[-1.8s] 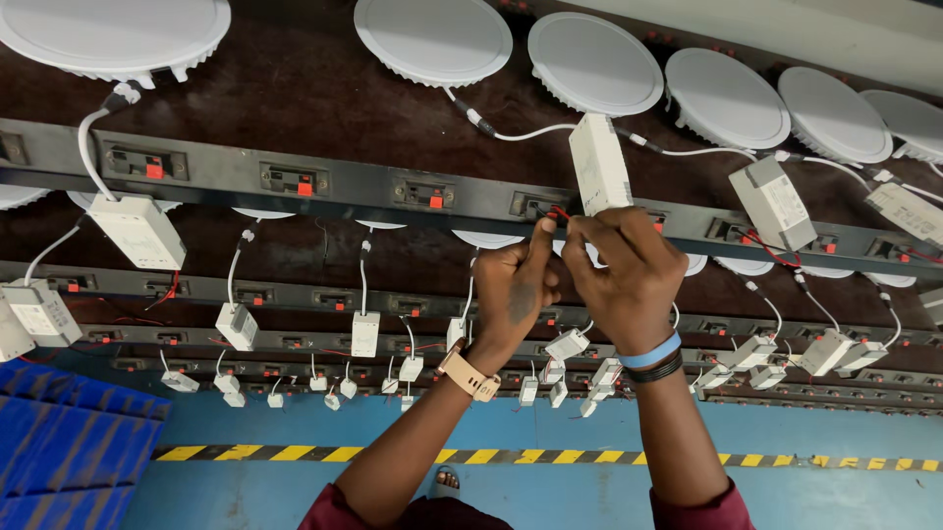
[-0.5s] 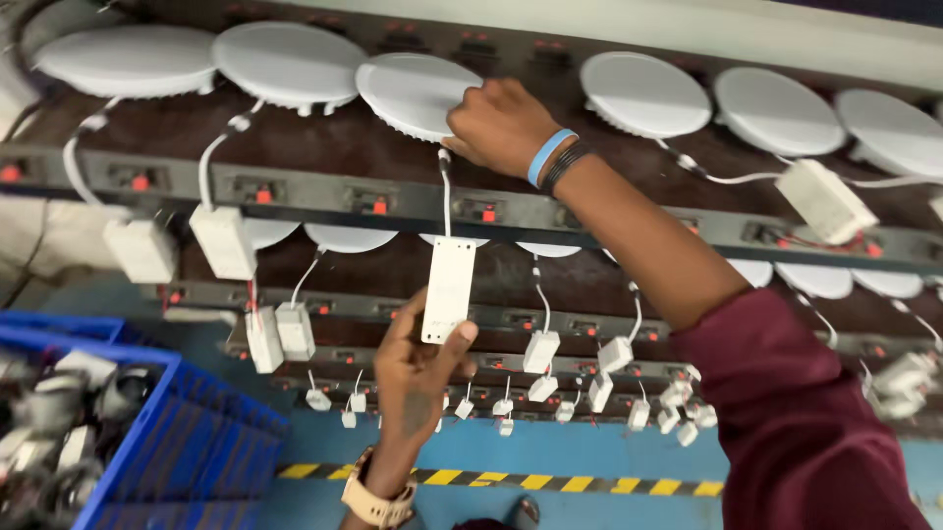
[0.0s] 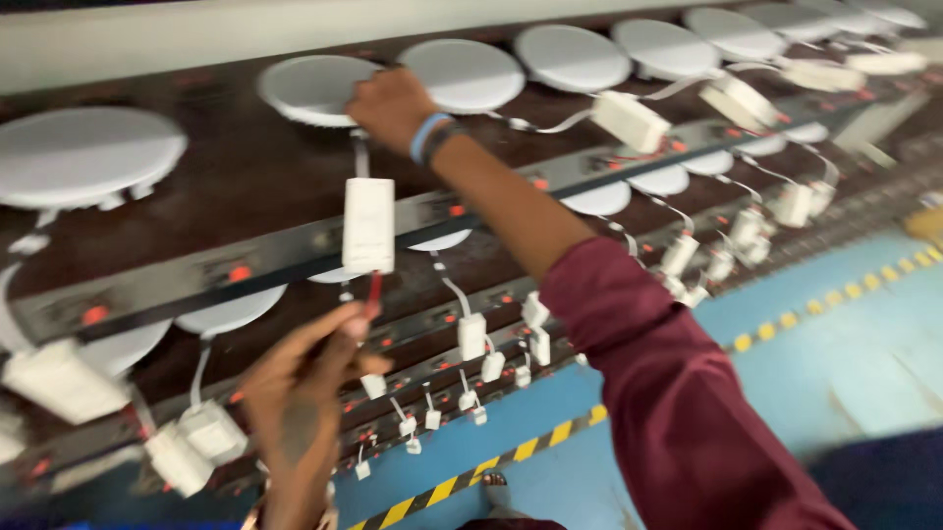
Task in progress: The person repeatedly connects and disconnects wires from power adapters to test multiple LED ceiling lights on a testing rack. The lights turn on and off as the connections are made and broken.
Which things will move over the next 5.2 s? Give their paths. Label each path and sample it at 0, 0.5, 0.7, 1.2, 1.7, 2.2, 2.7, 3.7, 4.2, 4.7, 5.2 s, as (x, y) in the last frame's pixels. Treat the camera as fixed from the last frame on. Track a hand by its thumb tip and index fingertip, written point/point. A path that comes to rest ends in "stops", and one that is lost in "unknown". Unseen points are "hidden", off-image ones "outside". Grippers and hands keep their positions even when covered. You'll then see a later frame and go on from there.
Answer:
white power adapter: (368, 225) (356, 216) (375, 212) (420, 187) (496, 146) (490, 149) (490, 156) (490, 155) (491, 149) (496, 144) (500, 141)
left hand: (354, 327)/(351, 306) (301, 306)/(302, 292) (344, 284)/(339, 275) (424, 265)/(402, 250) (478, 256)/(487, 272) (474, 232)/(506, 265) (474, 234)/(512, 252) (511, 226)/(522, 252) (484, 230)/(520, 246) (454, 223)/(498, 270) (473, 226)/(508, 264)
right hand: (368, 115)/(373, 119) (327, 285)/(312, 266) (368, 277)/(349, 272) (459, 239)/(460, 224) (506, 198)/(505, 184) (492, 207)/(492, 195) (487, 226)/(487, 213) (468, 221)/(482, 215) (479, 225)/(482, 202) (486, 212)/(488, 203) (479, 215)/(489, 206)

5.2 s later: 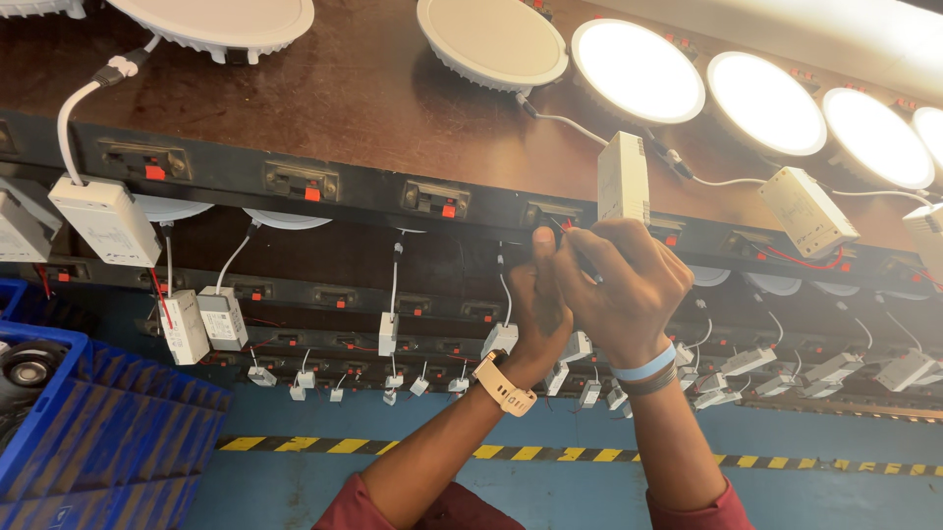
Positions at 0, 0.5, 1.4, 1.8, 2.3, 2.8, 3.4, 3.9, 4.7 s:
white power adapter: (622, 180) (632, 179) (586, 178) stops
round white LED ceiling light: (211, 18) (211, 18) outside (330, 4) (320, 10) stops
white power adapter: (105, 222) (105, 222) (184, 221) (219, 216) (267, 200) (371, 177) (471, 148) (470, 149) (458, 147)
left hand: (548, 247)/(561, 295) (544, 235)/(565, 296) (221, 253)/(201, 228) (238, 284)/(238, 217) (254, 262)/(304, 234) (346, 220)/(364, 191) (432, 267)/(442, 283) (444, 215)/(472, 268) (420, 223)/(454, 274)
right hand: (560, 242)/(576, 239) (579, 237)/(585, 233) (246, 47)/(251, 43) (407, 57)/(392, 24) (268, 334)/(210, 299) (432, 206)/(426, 174) (484, 195)/(488, 190) (460, 214)/(470, 207) (452, 210)/(455, 194)

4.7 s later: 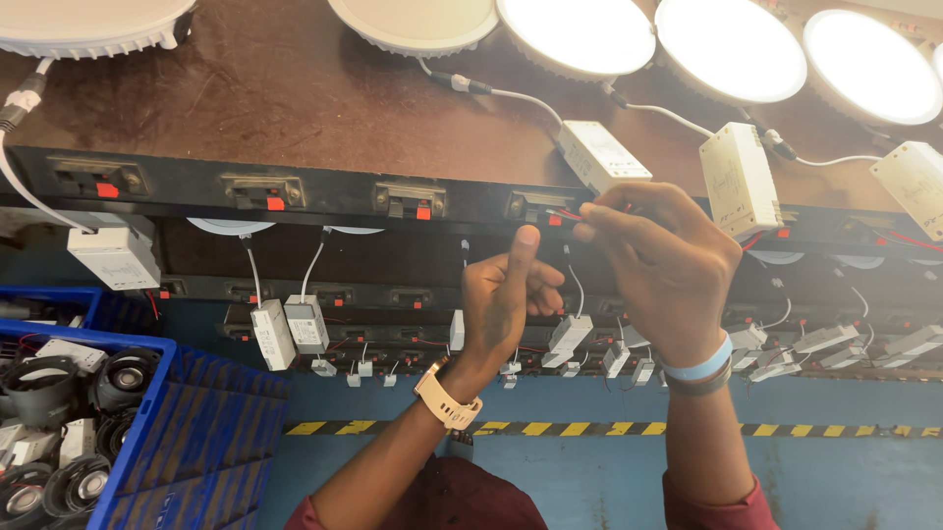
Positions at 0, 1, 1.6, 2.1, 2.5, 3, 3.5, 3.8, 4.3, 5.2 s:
round white LED ceiling light: (93, 22) (93, 22) (93, 22) (93, 22) (93, 22) outside outside stops
white power adapter: (115, 256) (115, 256) (115, 256) (115, 256) (134, 252) (120, 266) (179, 192) (270, 168) (413, 160) (436, 136)
left hand: (526, 234)/(556, 283) (527, 228)/(558, 282) (528, 228)/(559, 284) (508, 257)/(532, 294) (178, 247)/(90, 229) (140, 314)/(144, 231) (169, 252)/(214, 183) (250, 254)/(307, 189) (403, 285)/(431, 289) (440, 235)/(468, 279)
right hand: (585, 226)/(591, 209) (565, 227)/(572, 223) (559, 223)/(567, 222) (568, 223)/(578, 199) (229, 109)/(205, 49) (316, 48)/(294, 10) (204, 297)/(158, 278) (261, 285)/(238, 257) (521, 165)/(526, 133) (467, 211)/(469, 193)

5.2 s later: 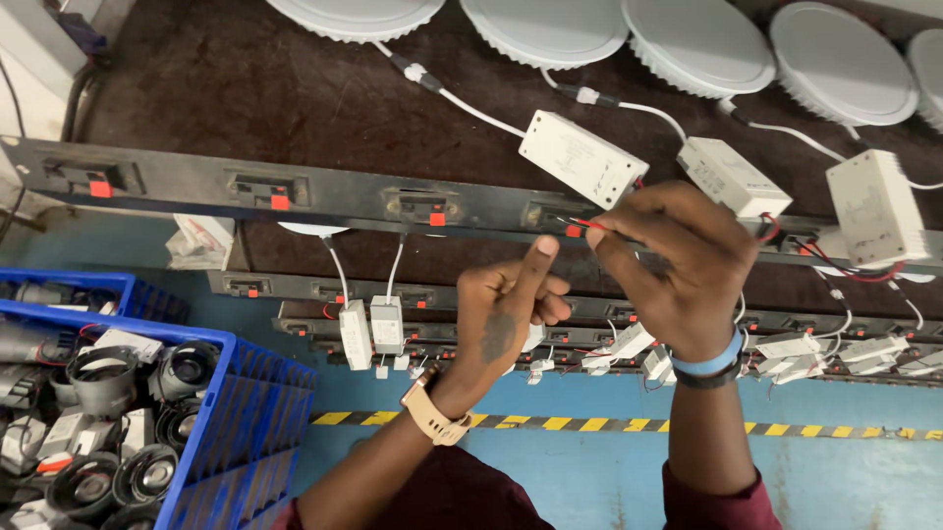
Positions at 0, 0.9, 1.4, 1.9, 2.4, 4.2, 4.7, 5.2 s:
white power adapter: (582, 159) (512, 142) (504, 138) (520, 143) (527, 143) hidden hidden hidden
left hand: (548, 248)/(562, 289) (436, 226)/(459, 277) (449, 230)/(465, 279) (474, 226)/(483, 278) (472, 230)/(482, 281) unknown
right hand: (598, 230)/(605, 214) (461, 219)/(463, 210) (466, 215)/(461, 186) (490, 223)/(485, 212) (485, 220)/(480, 207) (362, 327)/(361, 319) (154, 501)/(151, 492) (178, 506)/(176, 489)

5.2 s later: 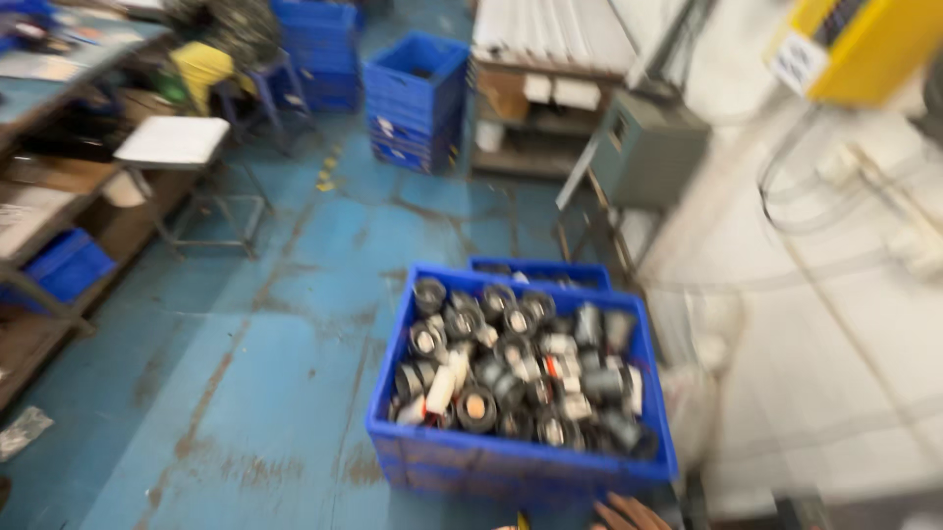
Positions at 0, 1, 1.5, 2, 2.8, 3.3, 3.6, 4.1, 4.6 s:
right hand: (594, 496)/(596, 486) outside outside outside outside outside outside outside outside

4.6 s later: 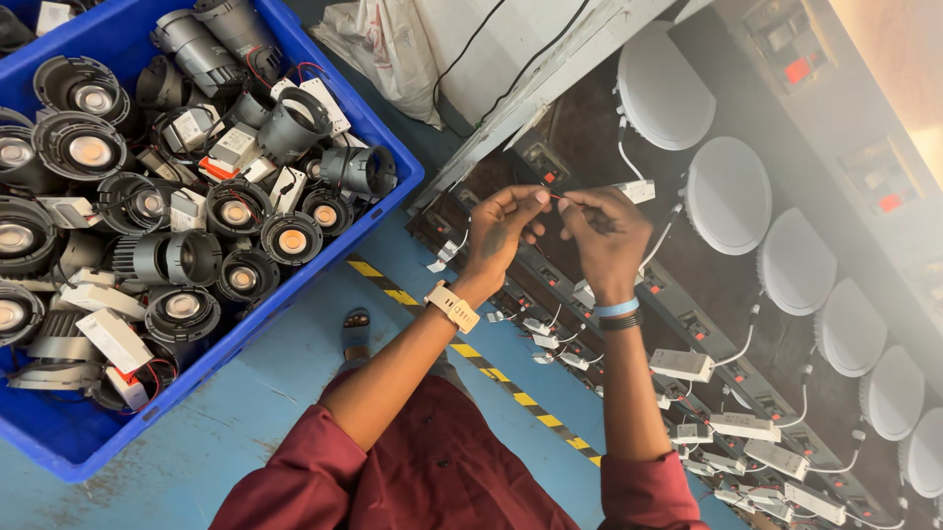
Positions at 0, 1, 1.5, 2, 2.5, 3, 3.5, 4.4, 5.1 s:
white power adapter with grey label: (586, 291) (586, 291) (586, 291) (586, 291) (586, 291) (586, 291) (586, 291) (619, 279) (642, 273)
round white LED ceiling light: (728, 196) (728, 196) (728, 196) (728, 196) (728, 196) (728, 196) (728, 196) (725, 211) (748, 192)
left hand: (544, 198)/(547, 195) (544, 187)/(516, 222) (544, 187)/(515, 225) (533, 179)/(512, 219) (536, 174)/(516, 217) (536, 172)/(515, 215) (532, 182)/(517, 219) (575, 317)/(577, 306) (565, 287)/(565, 273)
right hand: (566, 204)/(568, 198) (553, 200)/(563, 195) (555, 197)/(564, 195) (554, 188)/(562, 186) (550, 185)/(556, 183) (549, 184)/(557, 182) (549, 190)/(562, 180) (683, 250)/(714, 239) (589, 308)/(584, 291)

